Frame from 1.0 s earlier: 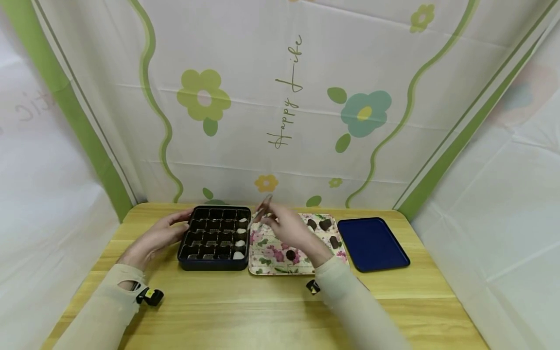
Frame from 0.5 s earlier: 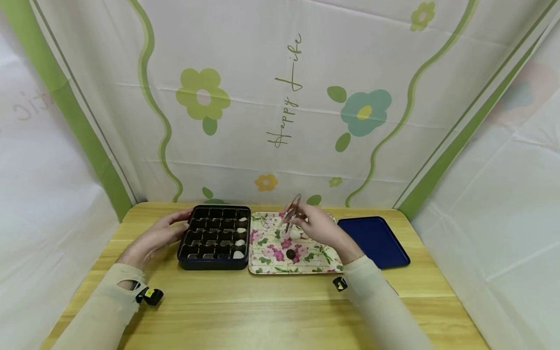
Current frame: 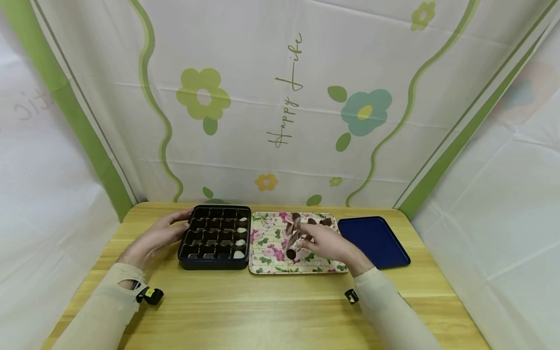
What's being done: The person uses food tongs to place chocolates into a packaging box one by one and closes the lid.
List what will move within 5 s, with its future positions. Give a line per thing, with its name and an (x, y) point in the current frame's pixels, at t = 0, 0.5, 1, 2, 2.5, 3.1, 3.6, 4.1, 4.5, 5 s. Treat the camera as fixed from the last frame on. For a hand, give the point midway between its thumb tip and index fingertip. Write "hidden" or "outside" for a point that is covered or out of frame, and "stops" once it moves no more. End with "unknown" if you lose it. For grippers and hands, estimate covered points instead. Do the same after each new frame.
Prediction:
metal food tongs: (293, 236) (293, 236) (270, 217) (225, 224) (236, 217) (286, 205) (292, 213) (290, 206) (292, 218) (282, 222)
dark chocolate piece: (291, 254) (291, 254) (263, 234) (224, 243) stops
dark chocolate piece: hidden (289, 227) (289, 227) (289, 227) (289, 227) (289, 227) (288, 228) (284, 226) (284, 249) (280, 261)
right hand: (293, 242) (292, 243) (266, 224) (222, 225) (233, 220) (281, 209) (290, 213) (288, 209) (290, 217) (280, 223)

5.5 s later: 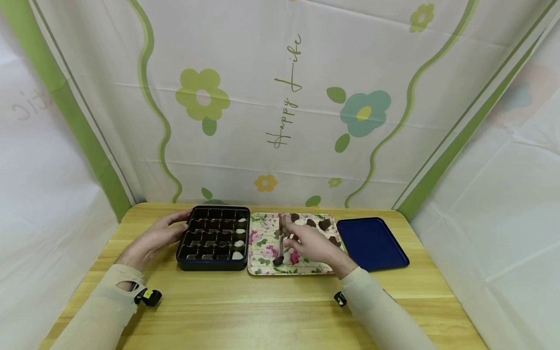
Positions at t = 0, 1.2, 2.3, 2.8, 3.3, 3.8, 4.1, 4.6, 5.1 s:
metal food tongs: (282, 238) (286, 227) (245, 205) (227, 211) (224, 215) (247, 206) (277, 198) (303, 200) (299, 205)
dark chocolate piece: (278, 261) (288, 246) (239, 220) (224, 227) (225, 232) stops
right hand: (280, 235) (282, 228) (242, 209) (222, 213) (221, 218) (243, 209) (271, 202) (300, 203) (297, 207)

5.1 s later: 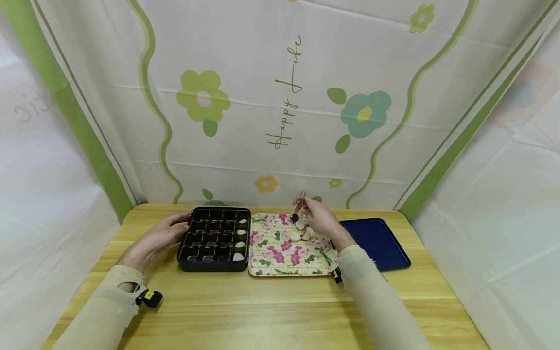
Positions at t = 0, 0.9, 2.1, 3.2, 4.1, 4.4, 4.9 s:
metal food tongs: (299, 206) (295, 206) (293, 204) (272, 204) (231, 203) (230, 205) (239, 201)
dark chocolate piece: (295, 218) (290, 219) (281, 231) (265, 219) (228, 218) stops
right hand: (297, 207) (293, 207) (292, 203) (269, 206) (228, 204) (227, 205) (235, 203)

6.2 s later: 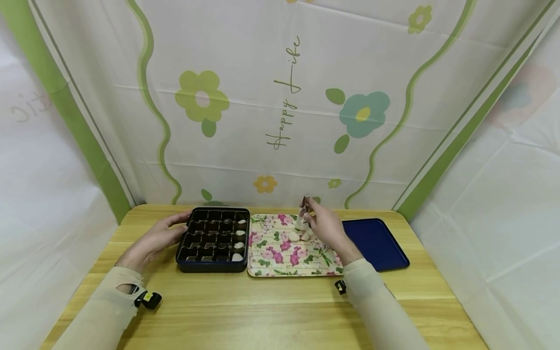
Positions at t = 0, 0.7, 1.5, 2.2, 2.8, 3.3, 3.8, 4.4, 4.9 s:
metal food tongs: (304, 212) (298, 210) (290, 217) (283, 229) (256, 216) (215, 227) (206, 240) (213, 234) (266, 214)
white chocolate piece: (299, 225) (290, 230) (282, 244) (282, 245) (249, 233) (211, 244) (204, 255) stops
right hand: (303, 211) (295, 213) (289, 214) (282, 231) (251, 222) (211, 232) (201, 245) (212, 239) (261, 220)

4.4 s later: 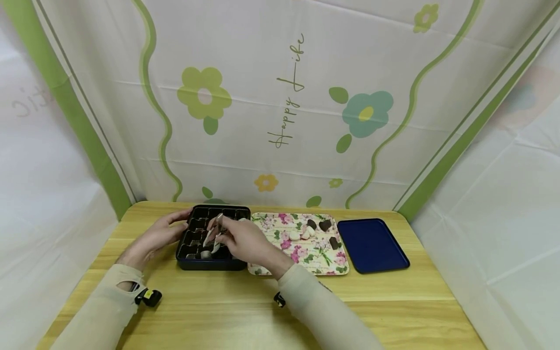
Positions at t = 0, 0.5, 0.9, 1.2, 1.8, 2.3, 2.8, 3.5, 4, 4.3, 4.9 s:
metal food tongs: (213, 232) (267, 213) (294, 213) (299, 219) (299, 217) (305, 218) (299, 215) (287, 218) (259, 209) (237, 211) (212, 222)
white chocolate piece: (294, 234) (294, 234) (294, 234) (294, 234) (295, 234) (287, 237) (286, 235) (282, 234) (251, 225) (229, 227) (208, 237)
right hand: (213, 237) (262, 219) (291, 218) (297, 224) (298, 221) (304, 217) (298, 216) (286, 222) (256, 212) (233, 216) (209, 226)

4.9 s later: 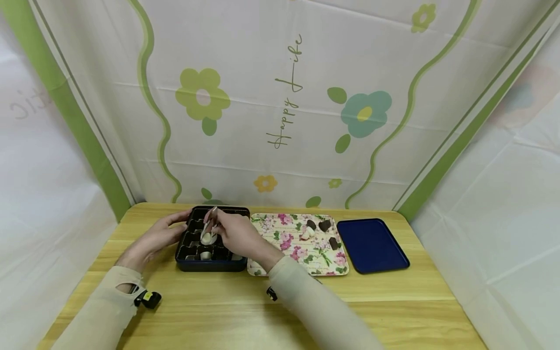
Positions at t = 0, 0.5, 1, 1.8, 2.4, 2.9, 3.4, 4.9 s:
metal food tongs: (211, 223) (210, 225) (234, 217) (311, 211) (312, 219) (315, 216) (300, 225) (297, 224)
white chocolate piece: (305, 234) (305, 234) (305, 234) (305, 234) (296, 240) stops
right hand: (208, 227) (206, 229) (232, 220) (306, 216) (310, 219) (312, 217) (300, 228) (298, 224)

